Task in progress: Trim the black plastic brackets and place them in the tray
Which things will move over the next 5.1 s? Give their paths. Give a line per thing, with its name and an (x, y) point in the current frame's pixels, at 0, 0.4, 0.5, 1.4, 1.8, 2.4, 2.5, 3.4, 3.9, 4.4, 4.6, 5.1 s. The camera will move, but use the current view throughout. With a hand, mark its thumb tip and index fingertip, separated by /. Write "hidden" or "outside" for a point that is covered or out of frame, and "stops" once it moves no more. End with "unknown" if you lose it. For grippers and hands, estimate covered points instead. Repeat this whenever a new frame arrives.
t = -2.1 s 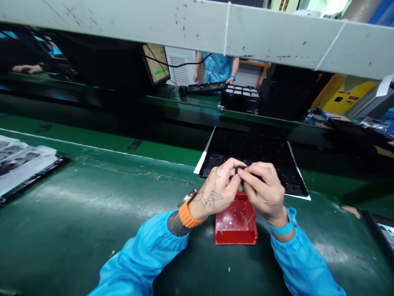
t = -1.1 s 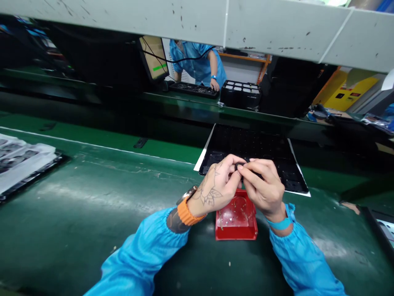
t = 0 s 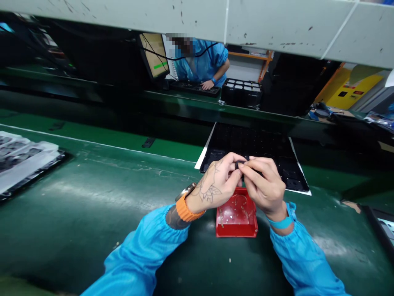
black plastic bracket: (239, 164) (239, 166) (240, 166) (242, 169) (234, 167) (243, 176) (244, 176) (247, 178) (245, 177) stops
left hand: (243, 169)/(247, 163) (243, 170)/(248, 164) (244, 170)/(248, 165) (244, 174)/(248, 166) (230, 170)/(233, 159) (244, 176)/(245, 169) (244, 176)/(246, 168) (245, 179)/(249, 170) (240, 175)/(246, 169) (244, 175)/(247, 166) (242, 173)/(245, 168) (239, 173)/(242, 163)
right hand: (246, 171)/(235, 167) (247, 173)/(236, 168) (247, 174)/(237, 168) (251, 172)/(246, 176) (247, 206)/(250, 215) (252, 174)/(251, 169) (253, 174)/(251, 169) (256, 170)/(256, 173) (253, 173)/(251, 172) (254, 172)/(252, 171) stops

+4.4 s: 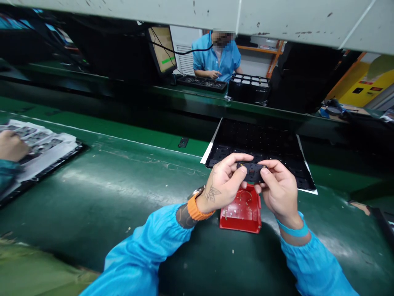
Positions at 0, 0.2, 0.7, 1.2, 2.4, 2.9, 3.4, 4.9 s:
black plastic bracket: (251, 172) (250, 172) (251, 170) (254, 172) (304, 163) (295, 163) (287, 163) (266, 160)
black plastic bracket: hidden hidden hidden hidden hidden hidden (179, 163) (169, 169)
left hand: (250, 169)/(253, 161) (248, 167)/(251, 164) (245, 167)/(248, 158) (241, 168)/(247, 171) (204, 143)/(199, 139) (208, 145)/(204, 141) (188, 159)/(186, 153) (265, 164)/(267, 155)
right hand: (260, 167)/(258, 166) (259, 167)/(258, 166) (261, 165)/(259, 164) (259, 166)/(259, 166) (312, 160)/(315, 155) unknown

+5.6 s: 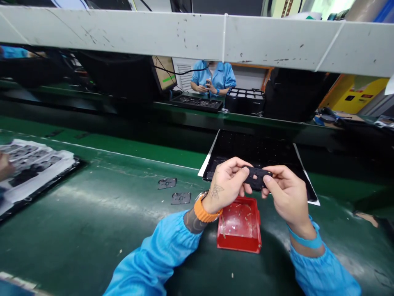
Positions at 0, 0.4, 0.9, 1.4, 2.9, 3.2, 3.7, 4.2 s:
left hand: (253, 170)/(251, 170) (248, 168)/(245, 171) (258, 177)/(257, 166) (252, 178)/(257, 168) (254, 181)/(261, 167) (250, 179)/(258, 162) (254, 184)/(261, 164) (252, 184)/(260, 171)
right hand: (262, 175)/(262, 173) (258, 179)/(259, 175) (263, 173)/(261, 170) (260, 177)/(257, 179) (263, 189)/(265, 195) (261, 189)/(261, 197) (261, 191)/(263, 199) (261, 184)/(258, 186)

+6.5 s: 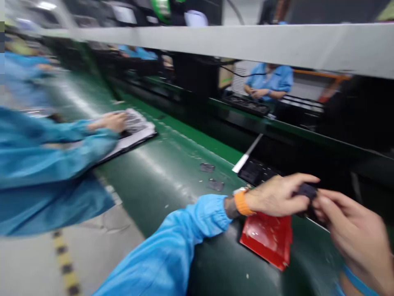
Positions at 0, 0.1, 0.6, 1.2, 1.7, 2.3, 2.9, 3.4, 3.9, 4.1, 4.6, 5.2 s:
black plastic bracket: (307, 198) (301, 196) (306, 199) (304, 201) (302, 183) (315, 190) (313, 191) (308, 194) (309, 181) (358, 198) (340, 204) hidden
left hand: (310, 206)/(319, 181) (308, 198)/(318, 183) (308, 203)/(320, 193) (303, 205)/(316, 200) (310, 189)/(310, 184) (317, 204)/(323, 182) (308, 198)/(320, 183) (307, 201)/(318, 187) (318, 184)/(303, 178) (284, 177)/(275, 165) (218, 184)/(216, 179) (219, 190)/(217, 184)

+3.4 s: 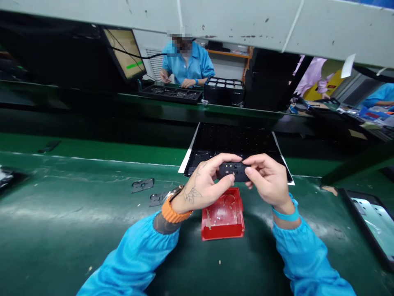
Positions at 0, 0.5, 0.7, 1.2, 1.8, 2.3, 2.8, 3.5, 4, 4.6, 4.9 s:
black plastic bracket: (234, 171) (236, 156) (275, 151) (270, 158) hidden hidden hidden hidden hidden hidden hidden
black plastic bracket: (158, 199) (158, 199) (159, 199) (160, 199) (161, 205) (238, 169) (240, 168) (243, 169) (244, 171) (240, 171) (245, 169)
left hand: (233, 178)/(239, 161) (235, 160)/(232, 156) (213, 164)/(208, 153) (160, 200)/(158, 194) (164, 205)/(159, 200) (244, 172)/(244, 167) (236, 166)/(235, 157) (239, 165)/(236, 160) (238, 168)/(239, 163) (239, 163)/(236, 164) (239, 168)/(242, 168)
right hand: (243, 168)/(242, 164) (250, 156)/(245, 154) (277, 149)/(276, 148) (273, 154)/(276, 152) (285, 144)/(284, 147) (246, 168)/(243, 161) (248, 166)/(250, 156) (250, 167)/(251, 160) (251, 165)/(252, 167) (250, 165)/(251, 169) (251, 168)/(245, 165)

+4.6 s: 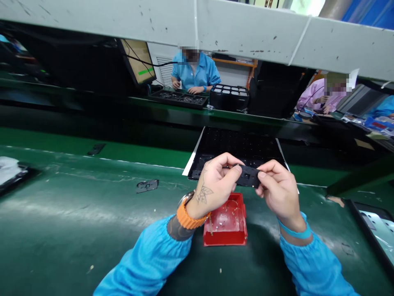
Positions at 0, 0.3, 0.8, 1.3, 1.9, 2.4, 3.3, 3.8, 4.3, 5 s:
black plastic bracket: (246, 176) (251, 175) (249, 181) (252, 190) (253, 190) (254, 190) (248, 174) (249, 174) (246, 178) (243, 179)
left hand: (246, 168)/(242, 169) (245, 174)/(248, 173) (246, 178)/(249, 181) (251, 180)/(252, 187) (253, 182)/(253, 189) (254, 182)/(252, 188) (239, 162)/(234, 162) (246, 166)/(238, 160) (241, 166)/(246, 162) (245, 171)/(250, 163)
right hand: (256, 171)/(257, 175) (258, 174)/(252, 171) (256, 176)/(245, 178) (255, 179)/(247, 182) (258, 180)/(249, 183) (256, 179)/(249, 180) (261, 173)/(260, 167) (262, 172)/(260, 164) (258, 179)/(253, 182) (255, 187)/(255, 194)

